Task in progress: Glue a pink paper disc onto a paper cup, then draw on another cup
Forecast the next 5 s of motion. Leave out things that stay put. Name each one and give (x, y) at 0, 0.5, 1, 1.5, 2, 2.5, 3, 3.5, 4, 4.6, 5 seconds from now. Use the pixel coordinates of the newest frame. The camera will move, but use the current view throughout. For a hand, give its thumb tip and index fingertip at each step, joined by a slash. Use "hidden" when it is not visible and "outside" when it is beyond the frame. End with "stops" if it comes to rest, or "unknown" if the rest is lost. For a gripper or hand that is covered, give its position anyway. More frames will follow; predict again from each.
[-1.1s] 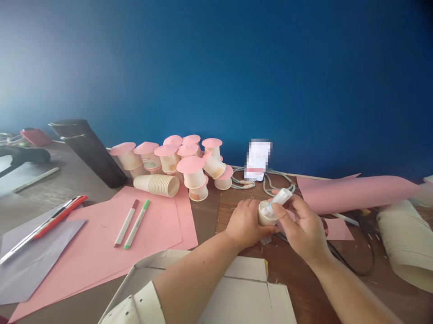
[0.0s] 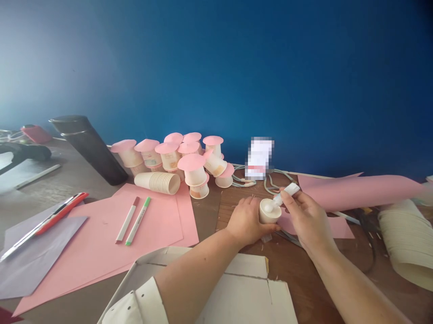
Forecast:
white glue tube: (286, 194) (281, 196) (276, 198) (275, 198) (281, 196) (280, 196) (280, 197) (277, 201) (278, 198) (284, 194) (291, 193)
right hand: (282, 192)/(280, 191) (275, 199)/(278, 191) (271, 203)/(272, 194) (268, 206)/(273, 203) (273, 200)/(278, 206) (271, 203)/(277, 207) (271, 205)/(274, 204) (270, 208)/(272, 206) (267, 209)/(279, 213) (273, 200)/(273, 200) (278, 200)/(277, 193)

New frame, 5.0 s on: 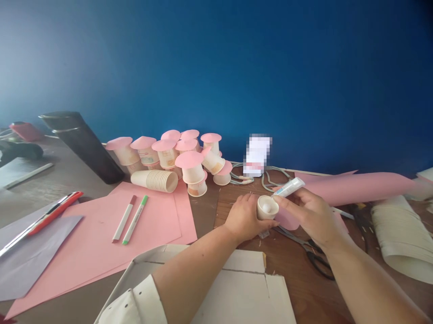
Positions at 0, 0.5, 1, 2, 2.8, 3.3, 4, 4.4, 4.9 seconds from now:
white glue tube: (288, 189) (287, 194) (347, 216) (342, 214) (349, 215) stops
small pink paper scrap: (340, 221) (340, 221) (340, 221) (345, 236) (345, 187) (294, 191) (283, 199) (285, 199) (287, 193)
left hand: (280, 226)/(263, 205) (279, 225)/(263, 202) (279, 225)/(262, 204) (278, 225)/(262, 205) (280, 225)/(264, 203) (271, 198)/(266, 185) (264, 190)/(267, 185) (276, 194)/(270, 198) (270, 192)/(272, 192)
right hand: (276, 196)/(275, 189) (276, 198)/(283, 200) (342, 214)/(334, 212) (336, 221)/(353, 228) (345, 183)/(347, 187) (291, 189)/(288, 184) (282, 193)/(279, 200) (281, 195)/(276, 195) (294, 186)/(278, 186)

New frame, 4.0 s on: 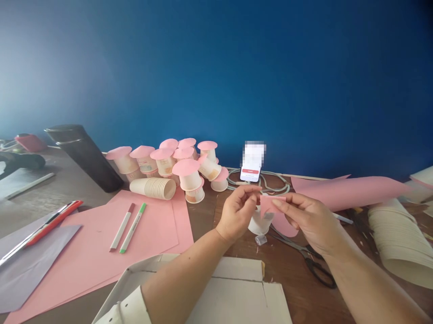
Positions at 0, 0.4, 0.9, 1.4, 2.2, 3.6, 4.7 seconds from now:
small pink paper scrap: (270, 204) (272, 205) (272, 199) (271, 200) (268, 198) (269, 202) (258, 213)
left hand: (258, 195)/(262, 191) (269, 199)/(265, 204) (264, 198)/(266, 198) (272, 197)/(266, 202) (271, 200)/(266, 200) (271, 240)/(261, 201) (271, 232)/(259, 210)
right hand: (275, 198)/(273, 205) (274, 201)/(271, 200) (286, 192)/(272, 192) (277, 197)/(274, 199) (277, 195)/(275, 196) (275, 205)/(274, 201) (269, 215)/(267, 210)

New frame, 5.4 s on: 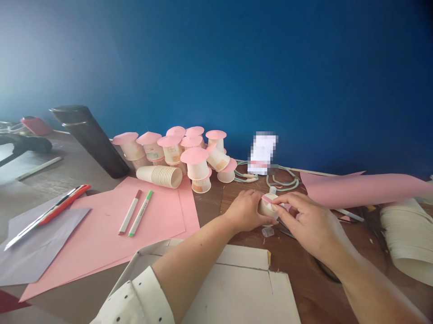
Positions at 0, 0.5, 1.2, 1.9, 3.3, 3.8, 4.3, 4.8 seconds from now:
small pink paper scrap: (269, 202) (272, 204) (271, 206) (272, 206) (273, 207) (276, 207) (278, 207) (283, 196)
left hand: (278, 223)/(266, 203) (278, 224)/(266, 202) (279, 224)/(265, 204) (281, 223)/(266, 206) (281, 222)/(266, 204) (278, 223)/(265, 204) (277, 221)/(267, 204) (270, 213)/(267, 193)
right hand: (276, 206)/(273, 202) (279, 205)/(271, 200) (275, 205)/(270, 201) (275, 207)/(274, 204) (275, 206)/(276, 204) (280, 206)/(280, 207) (284, 206)/(281, 210) (291, 197)/(287, 200)

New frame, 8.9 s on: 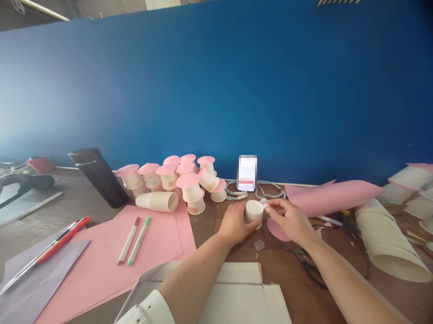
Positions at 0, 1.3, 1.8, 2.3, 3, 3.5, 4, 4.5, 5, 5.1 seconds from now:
left hand: (259, 222)/(252, 203) (256, 225)/(249, 197) (261, 226)/(247, 196) (265, 231)/(245, 195) (265, 235)/(243, 194) (256, 227)/(245, 195) (259, 227)/(243, 194) (257, 226)/(244, 195) (264, 231)/(242, 194) (265, 230)/(243, 194)
right hand: (266, 207)/(267, 205) (267, 206)/(266, 205) (265, 207)/(264, 204) (268, 206)/(266, 203) (270, 204)/(268, 202) (267, 206)/(266, 204) (263, 207)/(261, 204) (267, 207)/(265, 204) (274, 203)/(269, 201) (271, 204)/(267, 202)

